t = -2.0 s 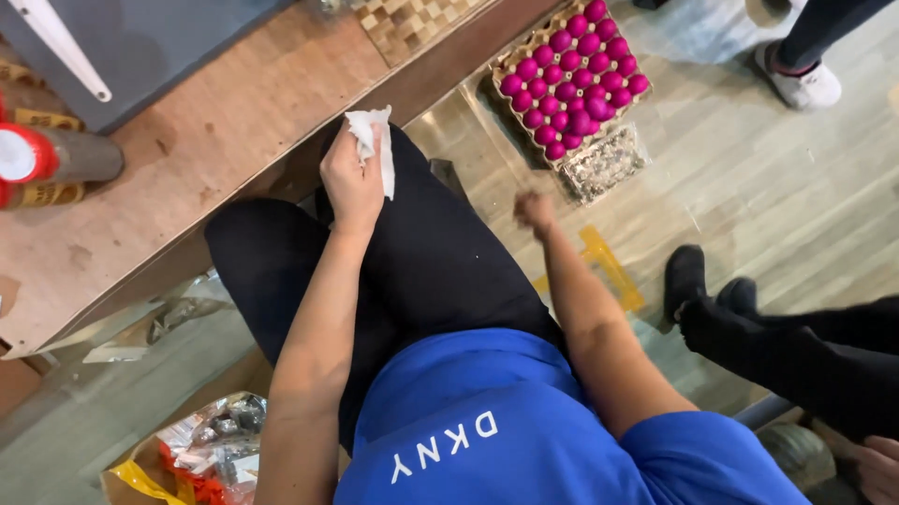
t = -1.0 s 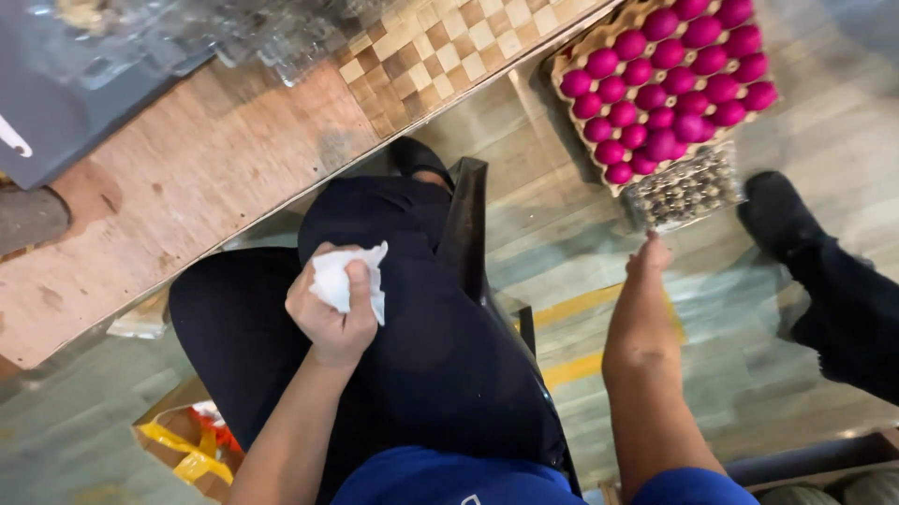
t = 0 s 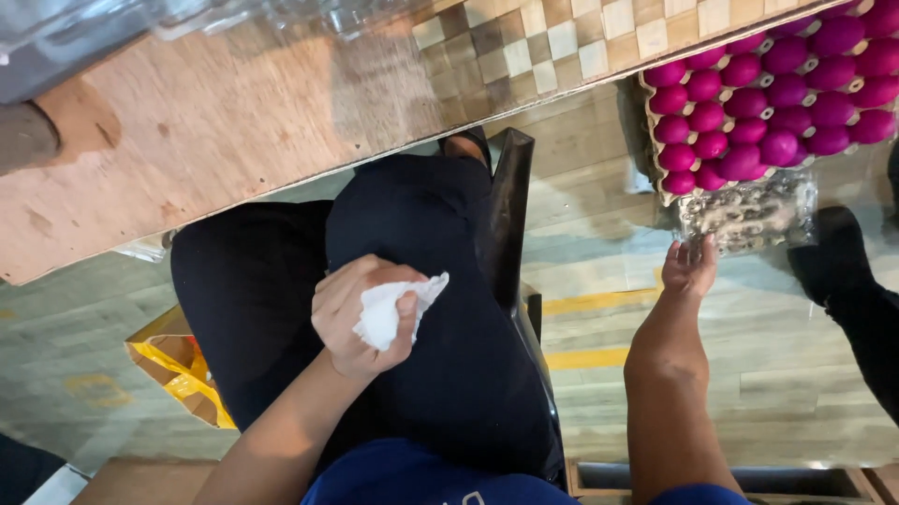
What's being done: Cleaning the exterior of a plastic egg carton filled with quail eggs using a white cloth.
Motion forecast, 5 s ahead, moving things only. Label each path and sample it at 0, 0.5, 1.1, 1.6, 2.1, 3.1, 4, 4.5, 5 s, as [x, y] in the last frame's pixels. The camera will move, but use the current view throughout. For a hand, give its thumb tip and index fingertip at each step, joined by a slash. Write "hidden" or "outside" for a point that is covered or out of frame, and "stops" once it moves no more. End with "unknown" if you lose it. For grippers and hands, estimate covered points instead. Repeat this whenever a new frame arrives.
white cloth: [393, 309] [397, 330] [369, 347] [182, 214] [43, 226] [57, 318] [63, 223] [1, 235] [118, 287]
clear plastic carton of quail eggs: [744, 213] [715, 249] [704, 274] [501, 339] [138, 250] outside [135, 172] [145, 172] [158, 163]
left hand: [413, 289]/[426, 283] [406, 321]/[415, 311] [369, 342]/[363, 356] [118, 222]/[196, 188] [23, 254]/[103, 216] [3, 345]/[4, 329] [121, 231]/[108, 201] [96, 231]/[113, 199] [121, 229]/[123, 204]
right hand: [715, 233]/[703, 241] [688, 271]/[682, 269] [682, 318]/[677, 316] [539, 413]/[542, 374] [153, 248]/[165, 153] [82, 284]/[61, 276] [111, 240]/[80, 233] [71, 283]/[17, 252] [165, 306]/[119, 288]

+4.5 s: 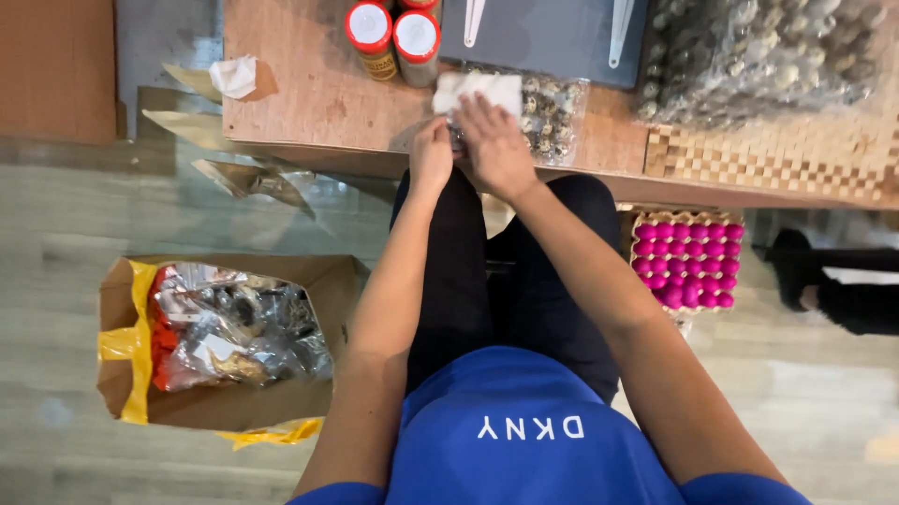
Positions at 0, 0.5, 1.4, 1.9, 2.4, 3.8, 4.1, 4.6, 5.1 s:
white cloth: [478, 95] [506, 149] [506, 121] [481, 98] [566, 108] [528, 153] [565, 157] [511, 82] [530, 138]
left hand: [444, 127]/[452, 119] [453, 134]/[453, 124] [453, 142]/[458, 127] [456, 138]/[453, 123] [456, 139]/[455, 122] [456, 137]/[459, 120] [459, 137]/[461, 122] [453, 134]/[459, 119] [445, 119]/[455, 116]
right hand: [467, 136]/[454, 107] [520, 169]/[503, 150] [492, 157]/[516, 117] [472, 140]/[486, 95] [532, 147]/[562, 111] [517, 202]/[519, 164] [537, 195]/[547, 157] [479, 118]/[488, 76] [492, 174]/[511, 134]

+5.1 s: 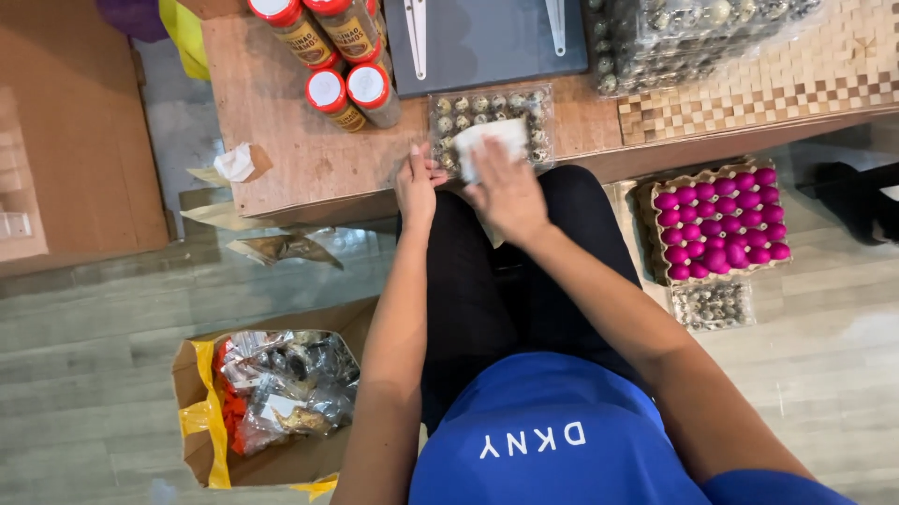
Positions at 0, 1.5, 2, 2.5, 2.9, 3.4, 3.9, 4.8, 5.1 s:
white cloth: [490, 144] [532, 105] [473, 156] [463, 137] [539, 114] [517, 86] [497, 121] [501, 229] [475, 246]
clear plastic carton of quail eggs: [492, 130] [489, 129] [489, 131] [492, 130] [491, 132] [486, 133] [470, 155] [502, 289] [501, 303]
left hand: [414, 150]/[426, 144] [443, 155]/[427, 135] [415, 150]/[427, 142] [430, 160]/[427, 141] [431, 160]/[431, 143] [449, 183]/[445, 167] [484, 151]/[459, 170] [493, 298]/[457, 249] [498, 316]/[459, 262]
right hand: [465, 186]/[472, 146] [488, 141]/[513, 103] [451, 201]/[454, 160] [439, 176]/[446, 137] [493, 152]/[518, 109] [482, 118]/[497, 79] [491, 139]/[498, 123] [546, 211]/[497, 224] [536, 221]/[462, 245]

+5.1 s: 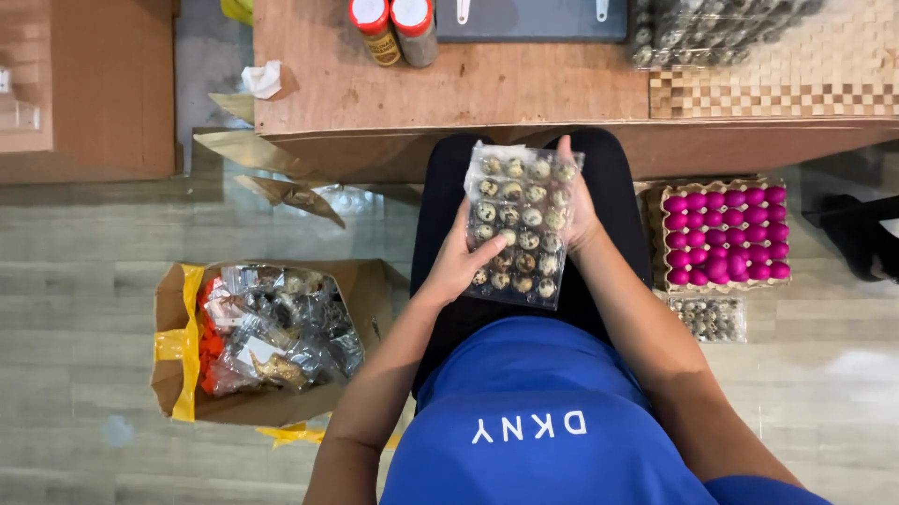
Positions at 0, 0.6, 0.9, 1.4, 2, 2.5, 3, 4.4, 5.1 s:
white cloth: [503, 159] [549, 171] [603, 197] [509, 177] [525, 166] [539, 158] [480, 215] [541, 149] [571, 238]
clear plastic carton of quail eggs: [518, 226] [531, 246] [530, 239] [536, 238] [539, 234] [535, 239] [523, 228] [525, 234] [518, 223]
left hand: [513, 239]/[480, 185] [519, 263]/[478, 203] [525, 255]/[487, 199] [534, 255]/[495, 198] [522, 250]/[481, 190] [527, 250]/[493, 192] [519, 248]/[467, 191] [515, 250]/[481, 194] [490, 228]/[468, 194]
right hand: [569, 138]/[490, 157] [602, 149]/[535, 174] [649, 176]/[593, 182] [583, 154]/[506, 174] [650, 184]/[576, 201] [632, 142]/[543, 148] [552, 174]/[505, 195] [613, 129]/[536, 145] [618, 216]/[545, 232]

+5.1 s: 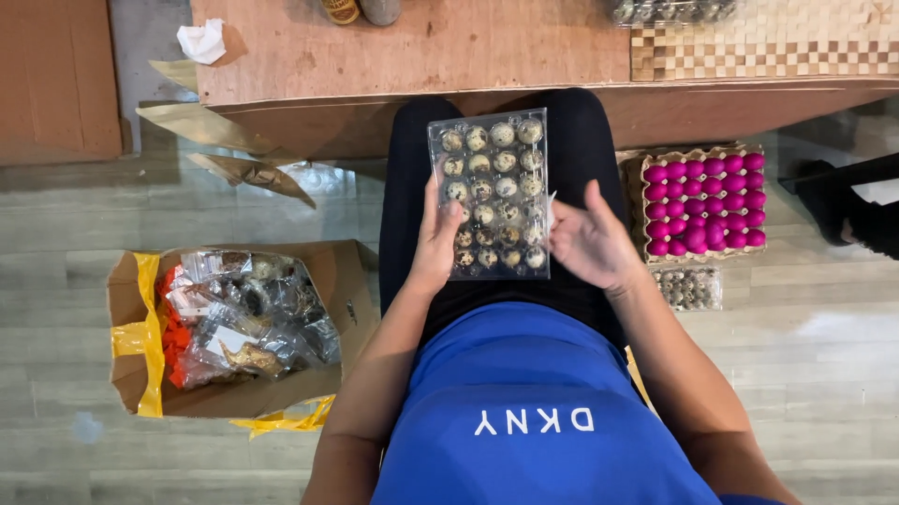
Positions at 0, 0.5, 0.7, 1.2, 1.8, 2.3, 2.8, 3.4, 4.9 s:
white cloth: [548, 210] [547, 180] [547, 167] [546, 132] [547, 226] [549, 214] [552, 201] [545, 194] [556, 206]
right hand: [597, 184]/[521, 205] [537, 158]/[472, 186] [568, 172]/[504, 205] [627, 113]/[534, 118] [596, 200]/[526, 220] [528, 177]/[469, 208] [625, 164]/[539, 176] [591, 176]/[523, 176] [617, 188]/[540, 193]

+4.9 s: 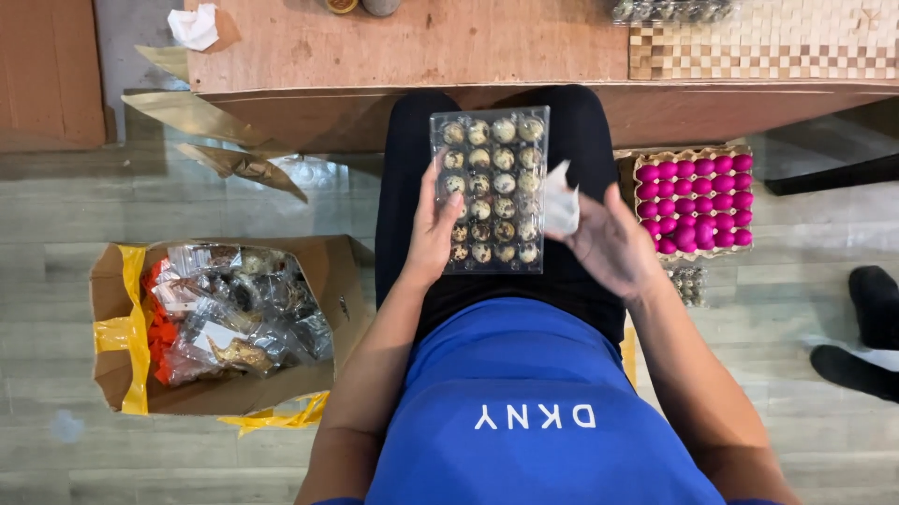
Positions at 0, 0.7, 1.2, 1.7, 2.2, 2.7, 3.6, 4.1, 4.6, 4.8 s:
white cloth: [558, 202] [550, 209] hidden hidden hidden hidden [457, 147] [468, 198] [462, 211] [460, 193]
clear plastic carton of quail eggs: [490, 191] [471, 180] [488, 200] [493, 227] [503, 211] [514, 207] [502, 212] [519, 191] [519, 189] [515, 199]
left hand: [457, 192]/[441, 150] [444, 187]/[422, 148] [457, 198]/[440, 156] [476, 210]/[456, 169] [461, 210]/[468, 194] [481, 195]/[488, 182] [435, 167]/[441, 155] [450, 217]/[455, 215] [448, 233]/[456, 203] [460, 201]/[469, 183]
right hand: [619, 184]/[541, 189] [553, 230]/[539, 200] [572, 138]/[516, 131] [541, 163]/[481, 189] [523, 198]/[531, 164] [541, 185]/[532, 166] [524, 184]/[535, 150] [545, 171]/[550, 146] [545, 172]/[558, 144] [539, 176]/[552, 145]

